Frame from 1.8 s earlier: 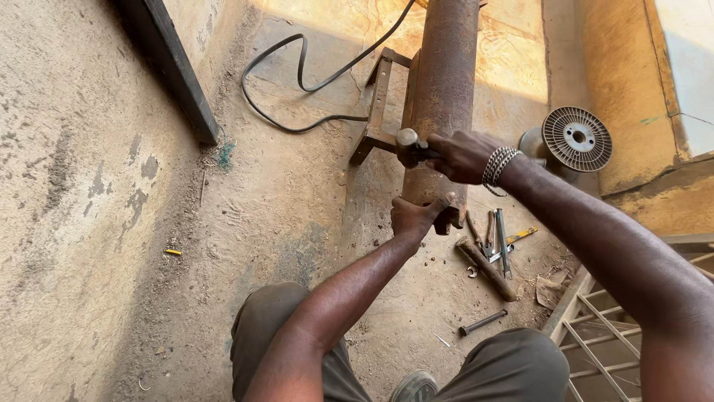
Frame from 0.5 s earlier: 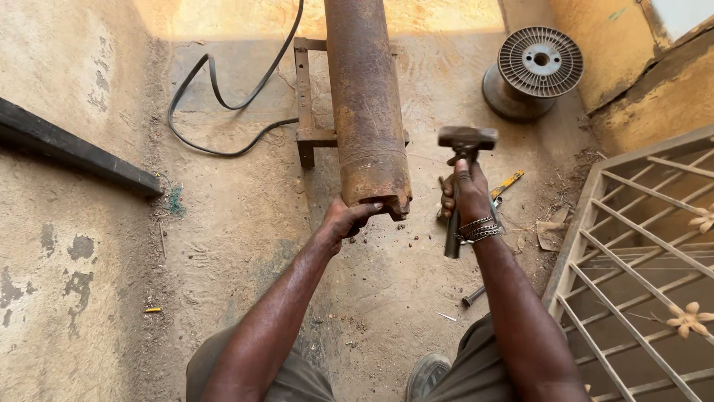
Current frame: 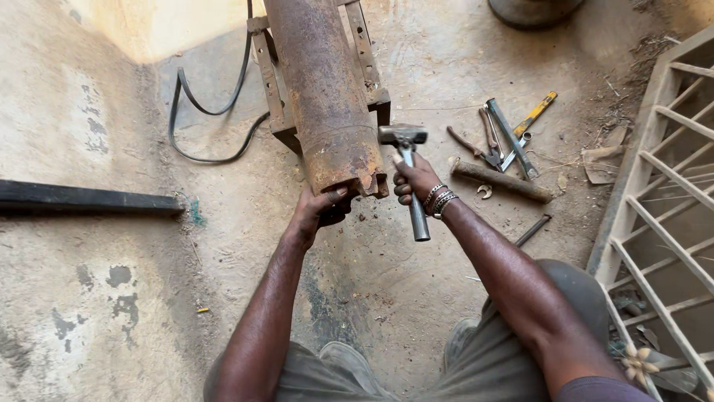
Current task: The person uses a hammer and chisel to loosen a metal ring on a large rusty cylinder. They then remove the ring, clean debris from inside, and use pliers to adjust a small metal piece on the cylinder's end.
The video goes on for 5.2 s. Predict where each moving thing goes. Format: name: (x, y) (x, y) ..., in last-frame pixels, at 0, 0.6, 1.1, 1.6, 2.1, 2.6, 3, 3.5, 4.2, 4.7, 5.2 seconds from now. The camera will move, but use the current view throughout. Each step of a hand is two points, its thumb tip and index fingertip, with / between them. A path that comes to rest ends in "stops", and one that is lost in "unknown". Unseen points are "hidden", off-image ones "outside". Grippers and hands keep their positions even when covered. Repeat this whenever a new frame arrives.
short metal-handled sledge hammer: (406, 154) (391, 168) (430, 140) (400, 162) (405, 177) (355, 230) (347, 251) (360, 230) (393, 129) (285, 140) (240, 165)
large rusty metal cylinder: (321, 78) (310, 97) (314, 100) (311, 95) (312, 93) (312, 87) (304, 60) (306, 58) (303, 52) (323, 84) (346, 141)
left hand: (339, 196)/(337, 186) (325, 206)/(325, 188) (328, 208)/(328, 186) (324, 209)/(324, 186) (327, 207)/(329, 191) (337, 205)/(333, 203) (339, 200)/(336, 201) (341, 194)/(338, 198) (351, 188)/(347, 184) (365, 185)/(342, 181) (364, 186)/(340, 194)
right hand: (395, 157)/(397, 157) (386, 171)/(382, 173) (410, 155)/(416, 146) (389, 192)/(393, 168) (402, 161)/(394, 172) (367, 189)/(360, 205) (344, 185)/(333, 202) (355, 174)/(351, 202) (392, 133)/(389, 137) (302, 146)/(313, 135) (257, 155)/(269, 147)

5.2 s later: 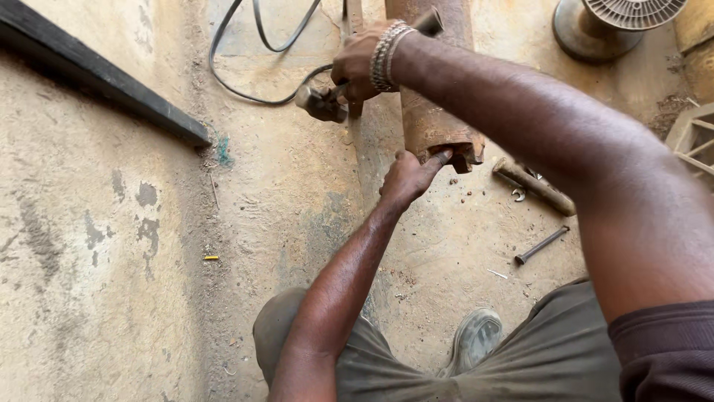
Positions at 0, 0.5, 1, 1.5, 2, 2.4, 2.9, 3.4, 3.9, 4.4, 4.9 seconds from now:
short metal-handled sledge hammer: (327, 100) (412, 90) (498, 103) (504, 124) (435, 177) (396, 203) (438, 166) (518, 186) (469, 190) (469, 184) (488, 183)
large rusty metal cylinder: (437, 106) (432, 39) (427, 64) (422, 57) (416, 51) (421, 47) (422, 56) (423, 67) (422, 59) (417, 60) (417, 56)
left hand: (450, 153)/(405, 159) (449, 158)/(419, 160) (426, 130)/(416, 141) (416, 125)/(382, 128) (405, 126)/(370, 123) (396, 121)/(377, 115) (408, 124)/(386, 119) (418, 113)/(400, 121) (414, 112)/(394, 115) (407, 111)/(393, 120) (403, 111)/(392, 120)
right hand: (351, 94)/(362, 90) (439, 97)/(433, 83) (499, 116)/(491, 112) (498, 126)/(475, 133) (444, 159)/(426, 166) (397, 166)/(398, 184) (444, 152)/(429, 167) (513, 185)/(493, 185) (488, 192)/(462, 196) (473, 193)/(447, 202) (491, 190)/(468, 190)

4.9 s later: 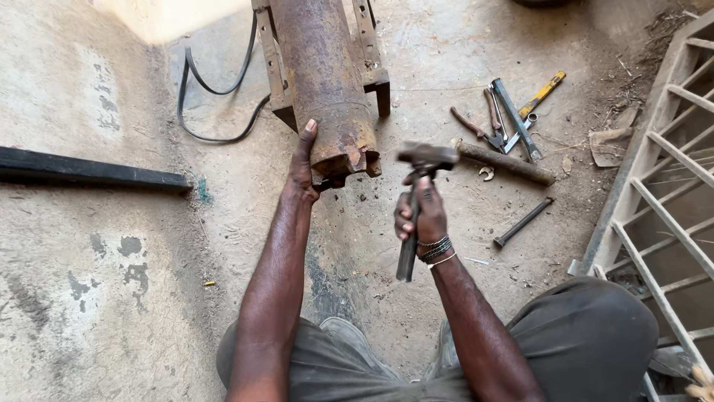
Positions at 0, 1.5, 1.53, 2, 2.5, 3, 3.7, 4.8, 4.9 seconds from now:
short metal-handled sledge hammer: (423, 174) (380, 197) (384, 193) (388, 190) (413, 182) (451, 179) (381, 186) (406, 204) (367, 186)
large rusty metal cylinder: (322, 69) (316, 69) (317, 72) (317, 67) (319, 76) (319, 82) (319, 78) (318, 80) (317, 84)
left hand: (313, 128)/(329, 131) (302, 133)/(323, 134) (302, 133)/(323, 134) (301, 133)/(318, 132) (298, 134)/(321, 131) (297, 133)/(321, 134) (296, 132)/(310, 125) (292, 130)/(320, 123) (290, 132)/(314, 128)
right hand: (424, 182)/(406, 185) (387, 205)/(372, 210) (391, 203)/(376, 208) (387, 199)/(368, 214) (419, 190)/(399, 200) (445, 188)/(421, 188) (389, 196)/(377, 210) (395, 189)/(380, 204) (364, 192)/(361, 209)

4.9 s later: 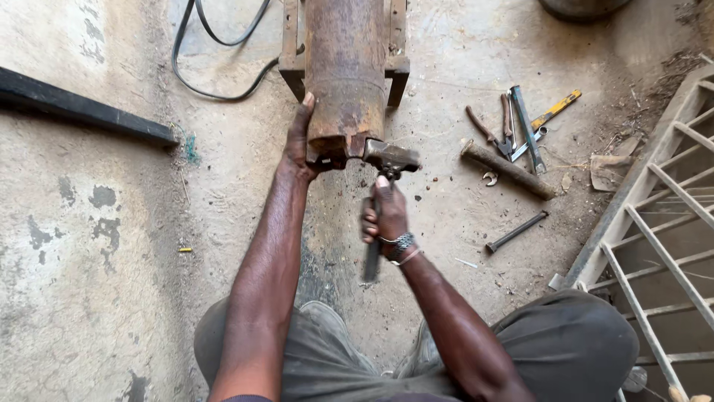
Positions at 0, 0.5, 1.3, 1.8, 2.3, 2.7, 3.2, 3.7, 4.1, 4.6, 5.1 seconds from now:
short metal-handled sledge hammer: (387, 173) (418, 165) (422, 154) (422, 148) (422, 143) (435, 142) (447, 114) (423, 77) (309, 70) (296, 38) (470, 70)
large rusty metal cylinder: (345, 56) outside outside (360, 21) outside (348, 12) (347, 21) (357, 17) outside outside (356, 12)
left hand: (310, 102)/(329, 103) (310, 98)/(301, 110) (301, 112)/(317, 118) (318, 125)/(336, 116) (373, 140)/(304, 93) (371, 143)/(303, 98) (356, 141)/(330, 103) (361, 143)/(328, 101) (370, 135)/(355, 100) (373, 134)/(348, 98) (355, 143)/(333, 104)
right hand: (377, 179)/(369, 196) (416, 176)/(426, 160) (344, 121)/(320, 127) (406, 91)/(375, 119) (417, 166)/(434, 147) (424, 134)/(427, 139) (454, 104)/(440, 112) (413, 94)/(424, 73) (334, 80)/(326, 55) (327, 64)/(330, 41) (451, 74)/(449, 87)

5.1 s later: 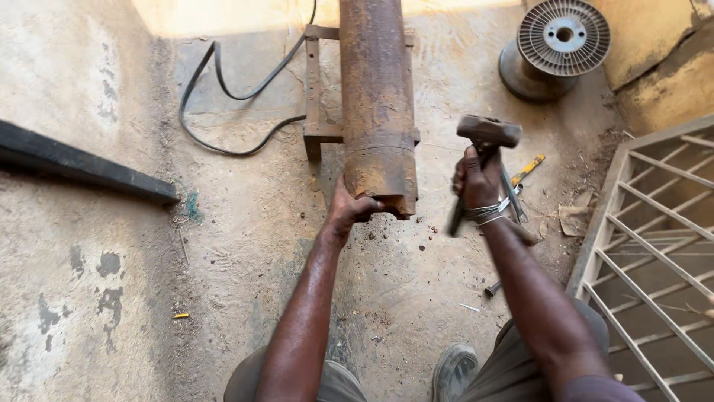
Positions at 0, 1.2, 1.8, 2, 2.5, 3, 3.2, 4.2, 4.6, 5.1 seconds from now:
short metal-handled sledge hammer: (484, 146) (364, 240) (451, 171) (431, 157) (381, 129) (328, 152) (278, 128) (446, 169) (445, 183) (408, 196)
large rusty metal cylinder: (377, 92) (359, 100) (368, 84) (372, 79) (375, 83) (377, 75) (372, 72) (377, 125) (367, 142) (358, 166)
left hand: (379, 203)/(347, 166) (352, 216)/(298, 178) (361, 209)/(307, 173) (366, 203)/(310, 168) (379, 195)/(322, 158) (396, 191)/(387, 192) (397, 191)/(399, 184) (366, 206)/(355, 172) (355, 210)/(349, 190) (342, 214)/(331, 191)
right hand: (463, 147)/(460, 156) (386, 197)/(359, 196) (465, 172)/(436, 163) (421, 164)/(411, 157) (385, 152)/(396, 134) (344, 152)/(359, 143) (308, 140)/(318, 123) (439, 176)/(439, 164) (423, 175)/(419, 187) (383, 197)/(387, 200)

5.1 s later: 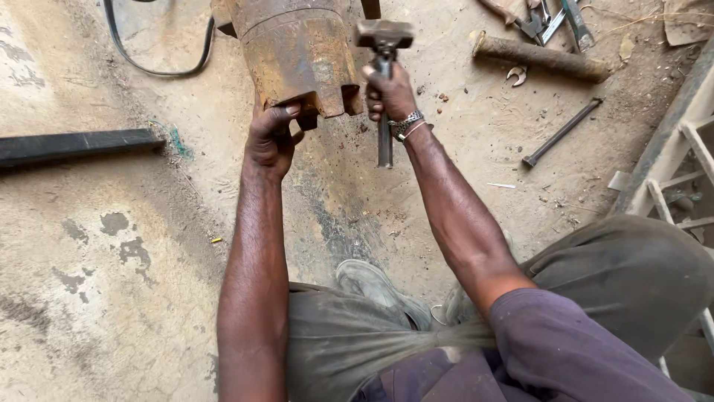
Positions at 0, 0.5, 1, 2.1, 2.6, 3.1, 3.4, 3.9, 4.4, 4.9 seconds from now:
short metal-handled sledge hammer: (384, 58) (450, 109) (454, 129) (399, 115) (448, 118) (382, 157) (366, 132) (361, 144) (371, 133) (424, 145)
large rusty metal cylinder: (296, 39) (303, 47) (297, 23) (291, 26) (292, 22) (292, 16) (294, 28) (283, 14) stops
left hand: (291, 115)/(281, 84) (297, 104)/(294, 72) (296, 95)/(309, 77) (290, 107)/(307, 89) (287, 112)/(305, 89) (289, 115)/(305, 95) (287, 119)/(304, 96) (282, 115)/(297, 101) (273, 118)/(280, 121) (276, 121)/(305, 98)
right hand: (358, 68)/(367, 70) (464, 100)/(436, 103) (465, 125)/(437, 123) (396, 127)/(386, 131) (444, 125)/(422, 125) (385, 167)/(373, 153) (370, 140)/(356, 143) (366, 149)/(357, 145) (371, 145)/(359, 147) (412, 165)/(389, 157)

